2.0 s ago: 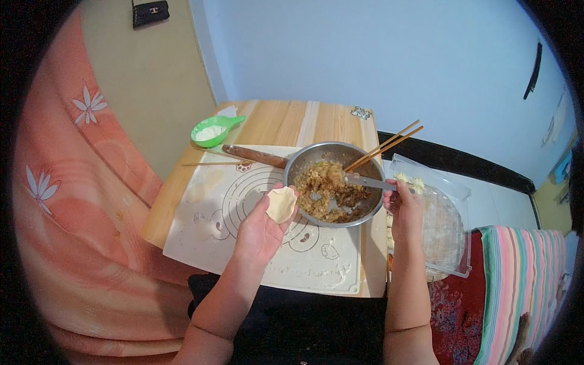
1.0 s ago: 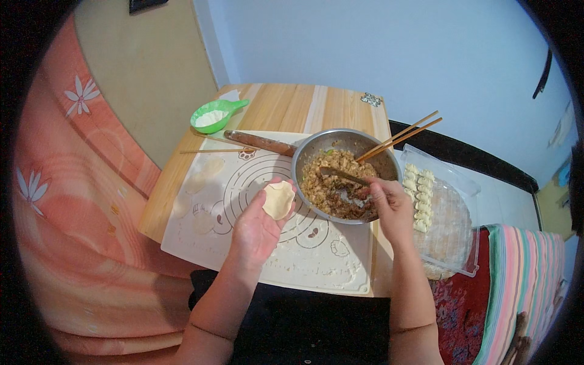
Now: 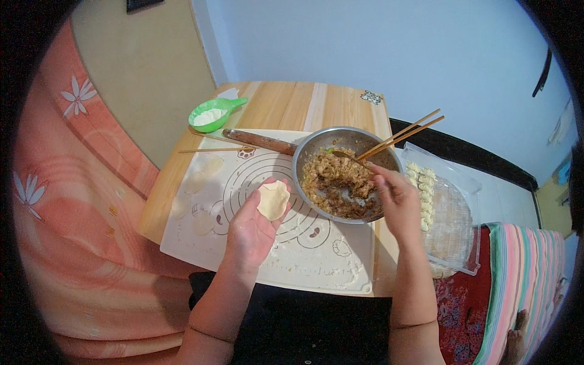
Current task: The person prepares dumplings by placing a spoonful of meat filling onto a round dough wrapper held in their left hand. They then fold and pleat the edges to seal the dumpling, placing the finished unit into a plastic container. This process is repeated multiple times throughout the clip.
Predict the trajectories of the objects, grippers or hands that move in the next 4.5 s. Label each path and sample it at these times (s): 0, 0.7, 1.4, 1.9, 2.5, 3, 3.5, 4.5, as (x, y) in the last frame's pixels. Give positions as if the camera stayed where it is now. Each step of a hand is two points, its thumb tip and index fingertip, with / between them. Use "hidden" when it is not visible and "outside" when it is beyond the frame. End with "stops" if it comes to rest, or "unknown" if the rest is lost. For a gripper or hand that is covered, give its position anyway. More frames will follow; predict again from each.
round dough dumpling wrapper: (273, 200) (273, 201) (281, 204) (290, 210) (304, 218) (303, 219) (290, 213) (298, 216)
flat metal filling spatula: (358, 162) (371, 185) (362, 201) (369, 194) (342, 207) (347, 206) (356, 194) (375, 185)
left hand: (255, 191)/(274, 180) (255, 192)/(273, 180) (262, 194)/(282, 185) (272, 199)/(292, 191) (279, 197)/(311, 195) (279, 199)/(311, 199) (268, 197)/(296, 193) (276, 200)/(303, 198)
right hand: (376, 178)/(374, 171) (397, 189)/(392, 188) (388, 193)/(376, 200) (407, 184)/(392, 188) (398, 205)/(385, 204) (400, 197)/(390, 197) (386, 187)/(379, 189) (419, 180)/(404, 182)

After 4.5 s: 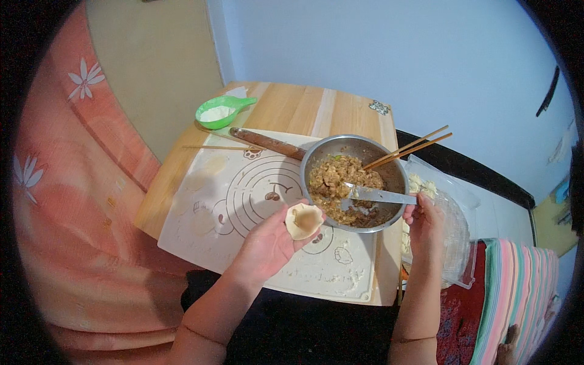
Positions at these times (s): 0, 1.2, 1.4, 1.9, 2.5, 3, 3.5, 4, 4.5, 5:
round dough dumpling wrapper: (304, 221) (313, 230) (307, 227) (316, 232) (323, 239) (320, 241) stops
flat metal filling spatula: (381, 195) (355, 220) (384, 201) (394, 202) stops
left hand: (283, 204)/(310, 204) (291, 206)/(323, 208) (289, 206)/(319, 206) (299, 212)/(327, 208) (307, 223)/(332, 216) (304, 225)/(327, 214) (309, 229)/(326, 214) (304, 227)/(329, 221) stops
right hand: (423, 193)/(408, 195) (403, 214)/(396, 214) (427, 202)/(420, 203) (408, 217)/(415, 202) (335, 265)/(328, 254) (331, 260)/(331, 251) (327, 261)/(327, 252) (331, 255)/(330, 243) (328, 268)/(318, 257) (323, 268)/(317, 258)

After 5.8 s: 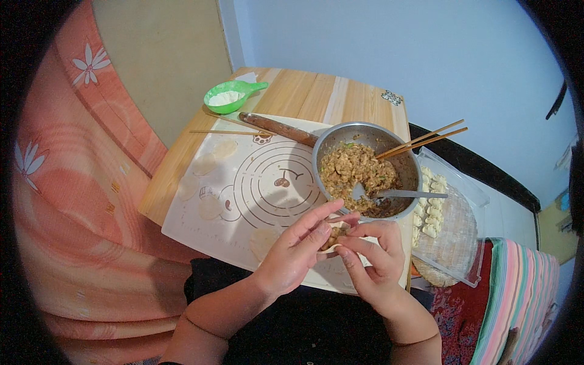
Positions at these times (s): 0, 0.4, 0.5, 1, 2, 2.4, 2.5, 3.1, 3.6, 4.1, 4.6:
left hand: (328, 224)/(342, 203) (334, 236)/(345, 208) (333, 239)/(345, 209) (332, 236)/(336, 197) (329, 245)/(334, 212) (324, 243)/(331, 216) (323, 243)/(330, 216) (326, 245)/(332, 219) (325, 251)/(332, 225) (328, 249)/(333, 222) (329, 256)/(334, 228)
right hand: (342, 251)/(343, 242) (337, 257)/(336, 248) (338, 253)/(339, 245) (340, 244)/(342, 237) (348, 244)/(350, 231) (354, 241)/(355, 230) (353, 242)/(353, 229) (354, 243)/(356, 230) (354, 248)/(356, 240) (351, 253)/(354, 240) (354, 252)/(359, 240)

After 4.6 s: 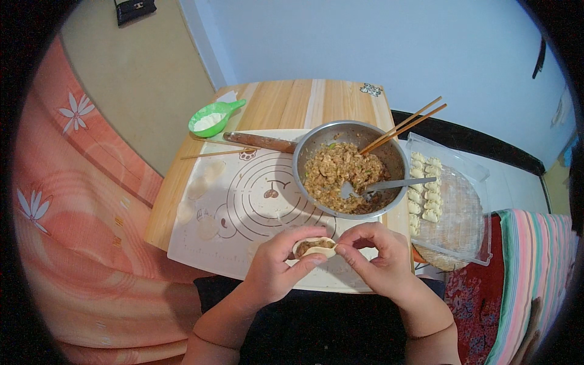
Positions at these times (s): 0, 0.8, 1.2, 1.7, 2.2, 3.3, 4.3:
round dough dumpling wrapper: (315, 248) (316, 252) (316, 253) (324, 244) (323, 236) (334, 240) (334, 243)
left hand: (318, 259)/(319, 231) (324, 263)/(321, 244) (327, 263)/(324, 246) (328, 258)/(328, 225) (332, 248)/(333, 215) (330, 254)/(330, 239) (328, 250)/(326, 234)
right hand: (340, 253)/(343, 240) (342, 251)/(340, 242) (340, 255)/(338, 247) (345, 246)/(351, 234) (341, 243)/(344, 226) (341, 251)/(340, 225) (341, 239)/(344, 232)

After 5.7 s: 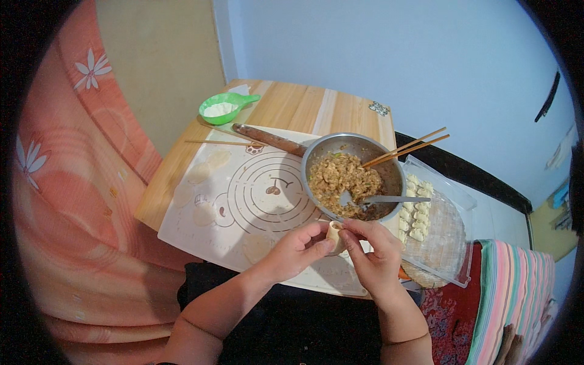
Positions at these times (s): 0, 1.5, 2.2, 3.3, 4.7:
round dough dumpling wrapper: (335, 237) (331, 250) (309, 242) (320, 250) (324, 243)
left hand: (332, 244)/(339, 231) (330, 242)/(338, 229) (304, 231)/(316, 224) (319, 239)/(328, 231) (322, 241)/(329, 224)
right hand: (343, 236)/(346, 225) (339, 233)/(342, 212) (361, 272)/(357, 246) (328, 241)/(327, 229) (333, 242)/(336, 224)

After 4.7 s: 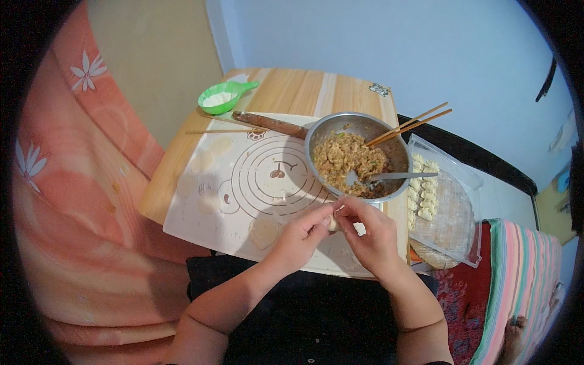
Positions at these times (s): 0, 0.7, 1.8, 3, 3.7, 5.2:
round dough dumpling wrapper: (332, 223) (323, 217) (343, 242) (342, 251) (379, 230) hidden
left hand: (330, 222)/(336, 203) (329, 225)/(332, 203) (347, 253)/(349, 224) (328, 233)/(333, 212) (322, 232)/(327, 209) (206, 200)/(206, 187)
right hand: (341, 221)/(343, 202) (340, 219)/(346, 197) (363, 225)/(362, 213) (346, 256)/(346, 236) (376, 237)/(375, 225) (355, 237)/(352, 236)

